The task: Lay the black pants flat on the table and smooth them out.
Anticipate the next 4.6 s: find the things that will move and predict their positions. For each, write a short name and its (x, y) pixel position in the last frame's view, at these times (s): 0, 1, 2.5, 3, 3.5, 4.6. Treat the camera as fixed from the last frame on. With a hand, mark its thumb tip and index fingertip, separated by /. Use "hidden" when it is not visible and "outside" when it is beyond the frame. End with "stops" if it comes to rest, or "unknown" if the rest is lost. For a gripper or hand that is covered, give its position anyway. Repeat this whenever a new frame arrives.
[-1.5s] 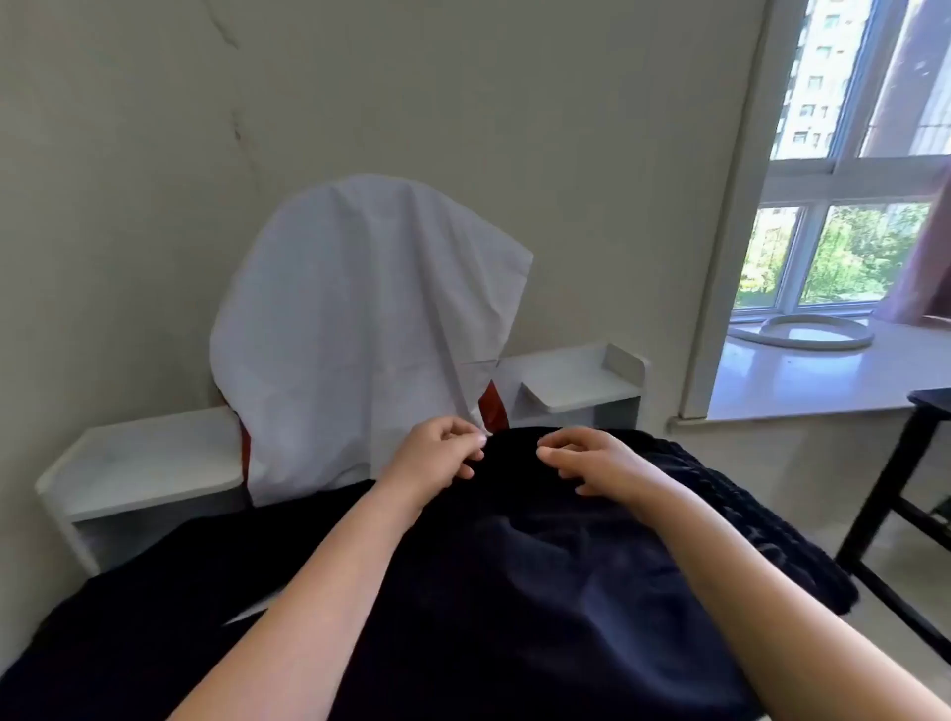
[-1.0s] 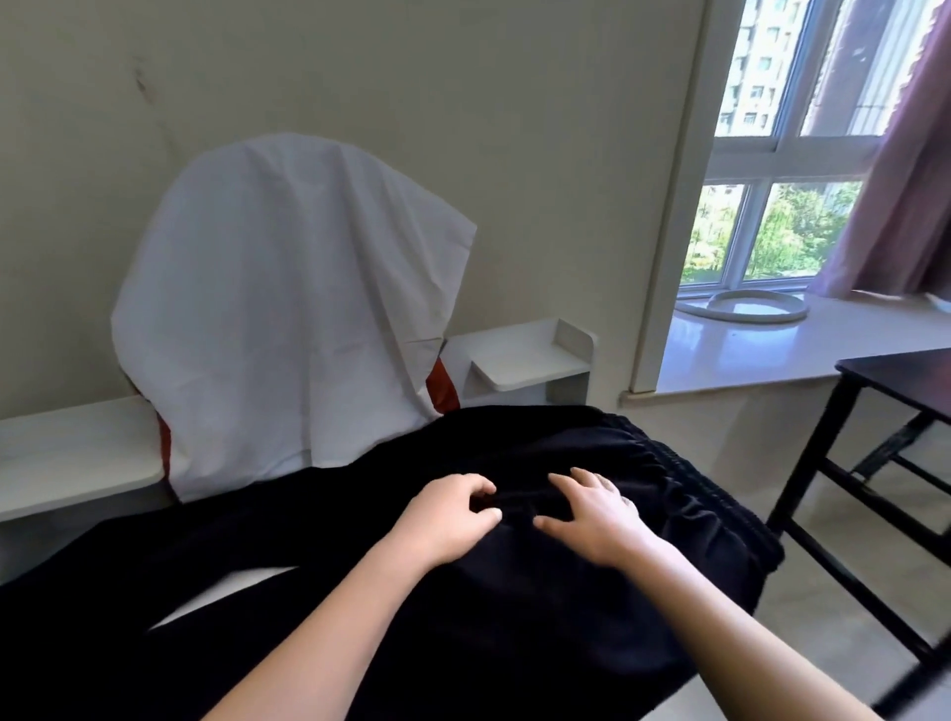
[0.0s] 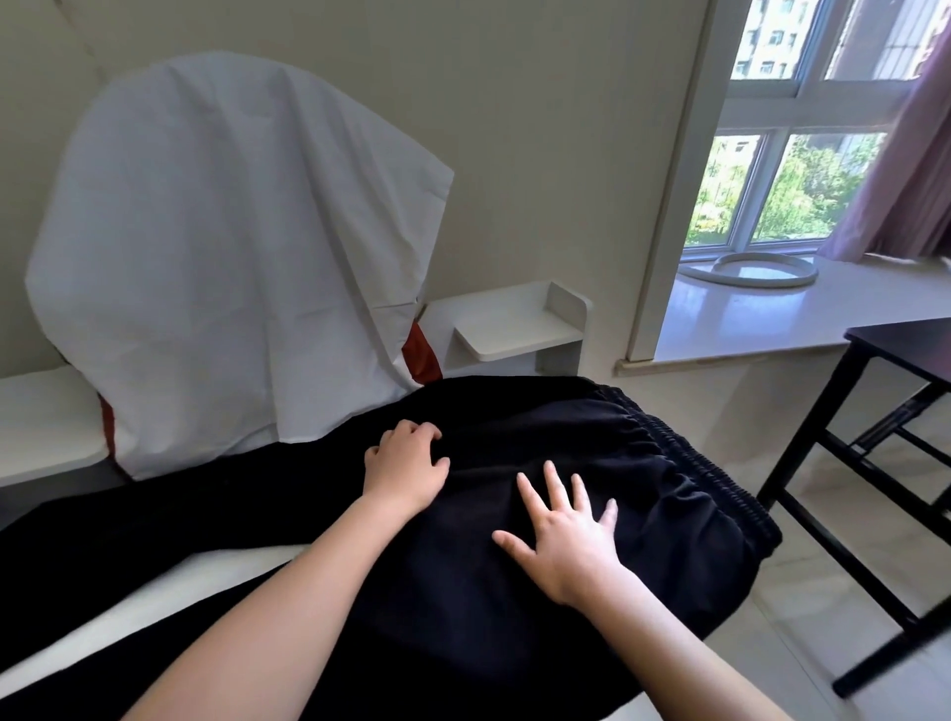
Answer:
black pants: (409, 543) (344, 549) (378, 603) (372, 554) (400, 554) (392, 566)
left hand: (445, 454)/(437, 431) (349, 474)/(344, 440) (398, 498)/(415, 465) (515, 561)/(484, 517) (554, 565)/(541, 510) (520, 596)/(523, 518)
right hand: (495, 530)/(522, 471) (435, 560)/(464, 489) (420, 569)/(446, 506) (577, 533)/(601, 488) (626, 573)/(616, 507) (654, 515)/(634, 495)

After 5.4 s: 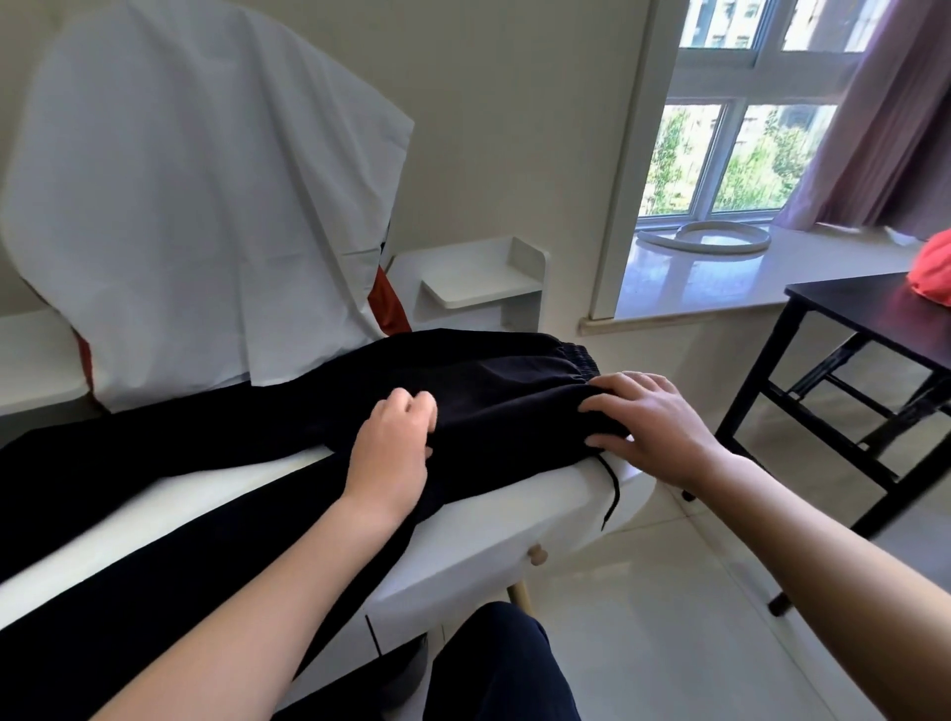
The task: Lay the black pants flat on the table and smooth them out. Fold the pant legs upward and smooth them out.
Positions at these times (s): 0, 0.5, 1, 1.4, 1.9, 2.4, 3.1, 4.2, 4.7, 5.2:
black pants: (339, 424) (323, 427) (285, 430) (326, 475) (347, 448) (362, 450) (341, 453) (337, 473) (340, 501) (324, 419)
left hand: (412, 448)/(426, 433) (392, 479)/(423, 428) (381, 401)/(381, 422) (401, 367)/(402, 392) (388, 352)/(386, 361) (394, 367)/(370, 397) (378, 364)/(366, 387) (240, 453)/(236, 445) (92, 552)/(93, 486) outside
right hand: (592, 441)/(583, 410) (624, 407)/(628, 383) (620, 378)/(624, 371) (614, 370)/(621, 375) (588, 344)/(616, 360) (569, 348)/(602, 348) (395, 420)/(408, 412) (365, 396)/(393, 387) (261, 455)/(244, 414) (194, 415)/(199, 416)

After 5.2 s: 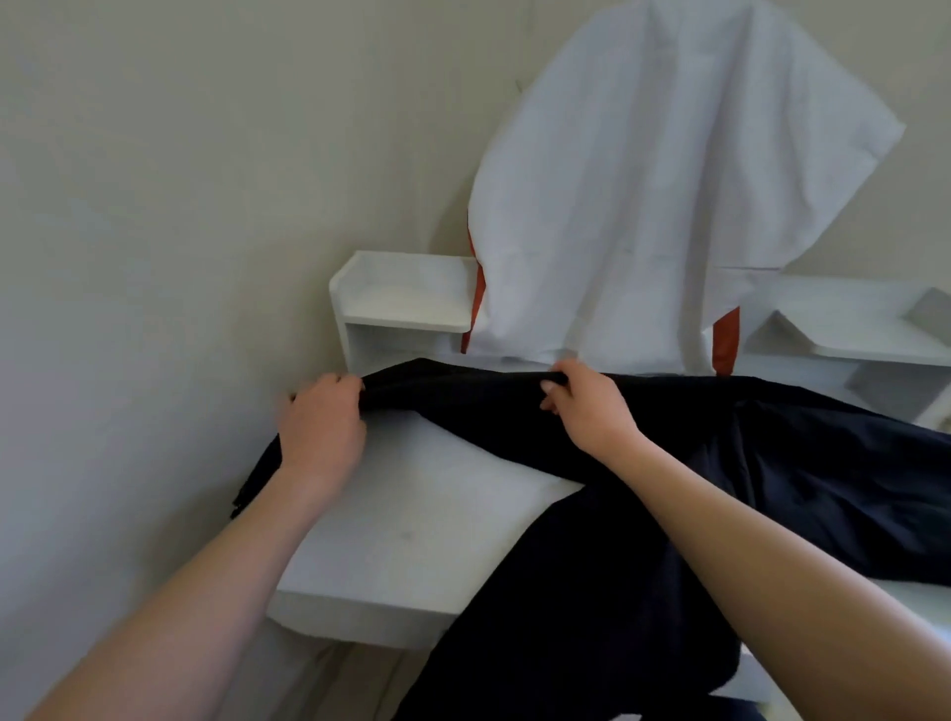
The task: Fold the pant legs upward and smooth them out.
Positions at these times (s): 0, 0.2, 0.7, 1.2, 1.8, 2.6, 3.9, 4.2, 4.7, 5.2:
black pants: (669, 431) (664, 438) (635, 447) (646, 455) (654, 455) (664, 461) (656, 549) (659, 565) (628, 446) (633, 470)
left hand: (338, 411)/(352, 401) (329, 373)/(340, 371) (343, 297)/(350, 293) (324, 378)/(341, 333) (420, 415)/(389, 395) (403, 412)/(371, 392) (562, 469)/(558, 501) (539, 485)/(538, 465) (501, 453)/(496, 445) (501, 461)/(497, 452)
right hand: (547, 380)/(548, 381) (514, 387)/(540, 377) (461, 443)/(441, 423) (436, 478)/(419, 484) (441, 473)/(454, 421) (445, 484)/(454, 417) (565, 491)/(568, 489) (556, 497)/(552, 470) (633, 544)/(574, 538) (626, 647)/(577, 588)

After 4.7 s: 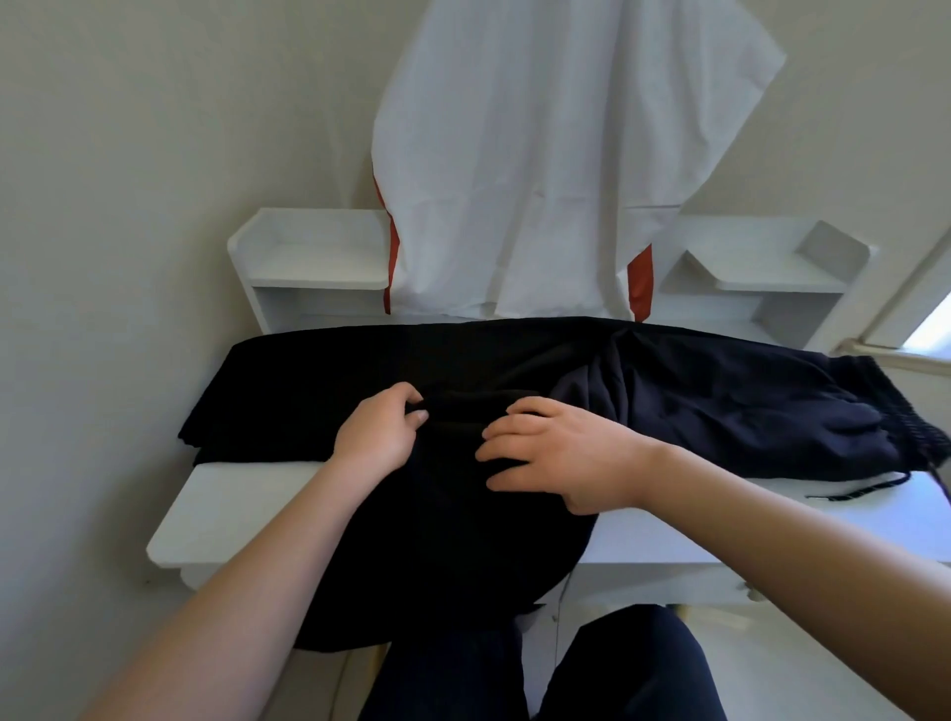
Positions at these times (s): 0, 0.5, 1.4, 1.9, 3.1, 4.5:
black pants: (542, 387) (547, 408) (528, 405) (543, 400) (549, 380) (593, 450)
left hand: (423, 405)/(420, 399) (424, 413)/(421, 405) (496, 443)/(395, 400) (323, 403)/(340, 404) (374, 397)/(364, 369) (457, 412)/(441, 391)
right hand: (547, 476)/(492, 478) (539, 568)/(496, 523) (460, 289)/(502, 324) (430, 374)/(438, 360) (390, 392)/(406, 363) (524, 450)/(506, 380)

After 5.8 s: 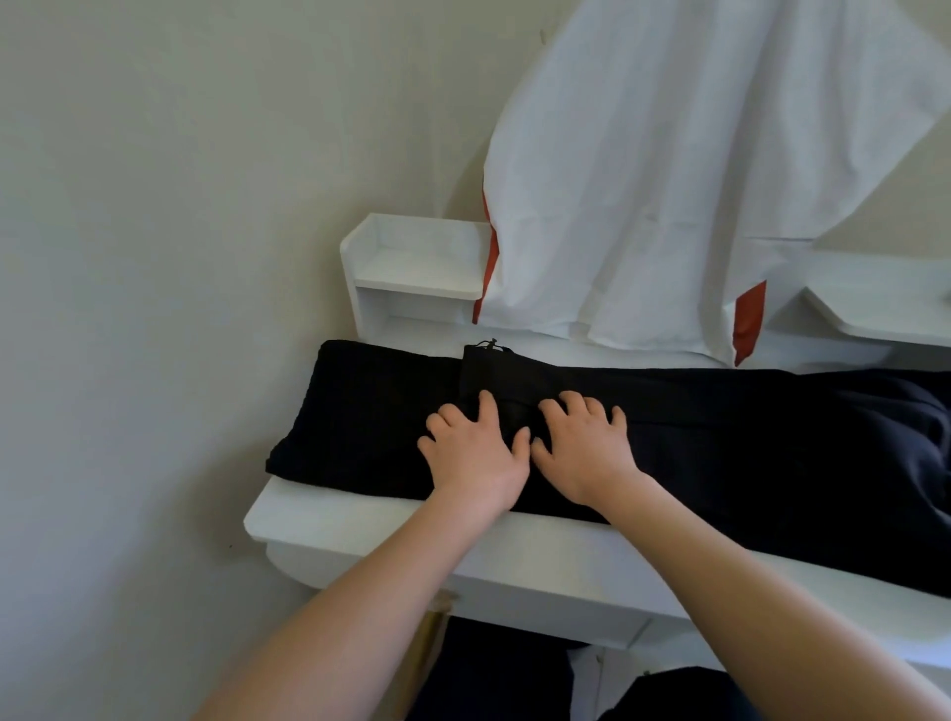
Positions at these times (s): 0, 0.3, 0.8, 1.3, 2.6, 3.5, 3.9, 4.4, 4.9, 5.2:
black pants: (728, 461) (707, 461) (677, 457) (628, 464) (587, 412) (614, 414) (591, 465) (630, 440) (638, 459) (630, 462)
left hand: (521, 427)/(477, 389) (456, 411)/(432, 405) (398, 418)/(379, 384) (332, 414)/(347, 422) (297, 425)/(288, 399) (299, 419)/(282, 434) (293, 421)/(285, 425) (299, 414)/(288, 448) (291, 411)/(279, 442) (287, 415)/(274, 433)
right hand: (533, 437)/(542, 407) (439, 496)/(454, 430) (447, 397)/(447, 425) (308, 409)/(310, 393) (382, 357)/(403, 360) (431, 382)/(459, 387) (467, 375)/(481, 376) (413, 398)/(437, 363) (380, 459)/(403, 406) (297, 432)/(305, 391)

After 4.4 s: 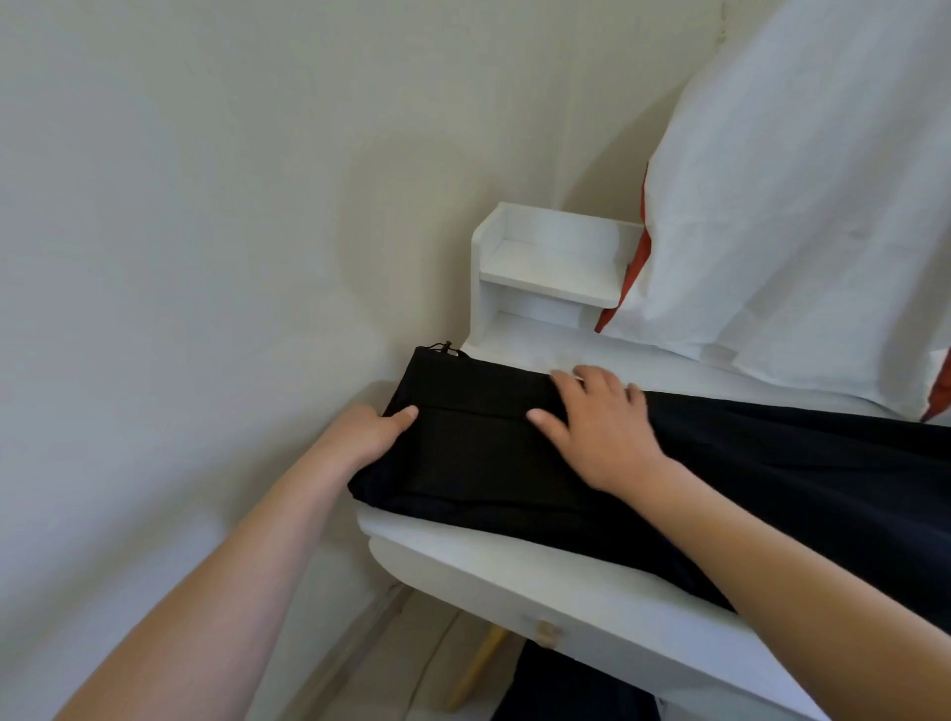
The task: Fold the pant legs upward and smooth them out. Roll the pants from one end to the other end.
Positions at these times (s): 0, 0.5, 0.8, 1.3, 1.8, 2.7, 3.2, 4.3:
black pants: (795, 498) (806, 524) (786, 522) (803, 519) (856, 518) (855, 533) (844, 538) (869, 519)
left hand: (410, 404)/(394, 436) (403, 400)/(387, 428) (399, 404)/(382, 419) (403, 397)/(381, 418) (553, 421)/(554, 388) (762, 535)/(705, 450) (748, 488)/(694, 423) (554, 420)/(540, 387)
right hand: (535, 407)/(558, 370) (497, 469)/(518, 412) (409, 424)/(418, 381) (568, 426)/(598, 384) (679, 411)/(675, 390) (762, 413)/(787, 426) (765, 403)/(782, 418) (629, 435)/(658, 383)

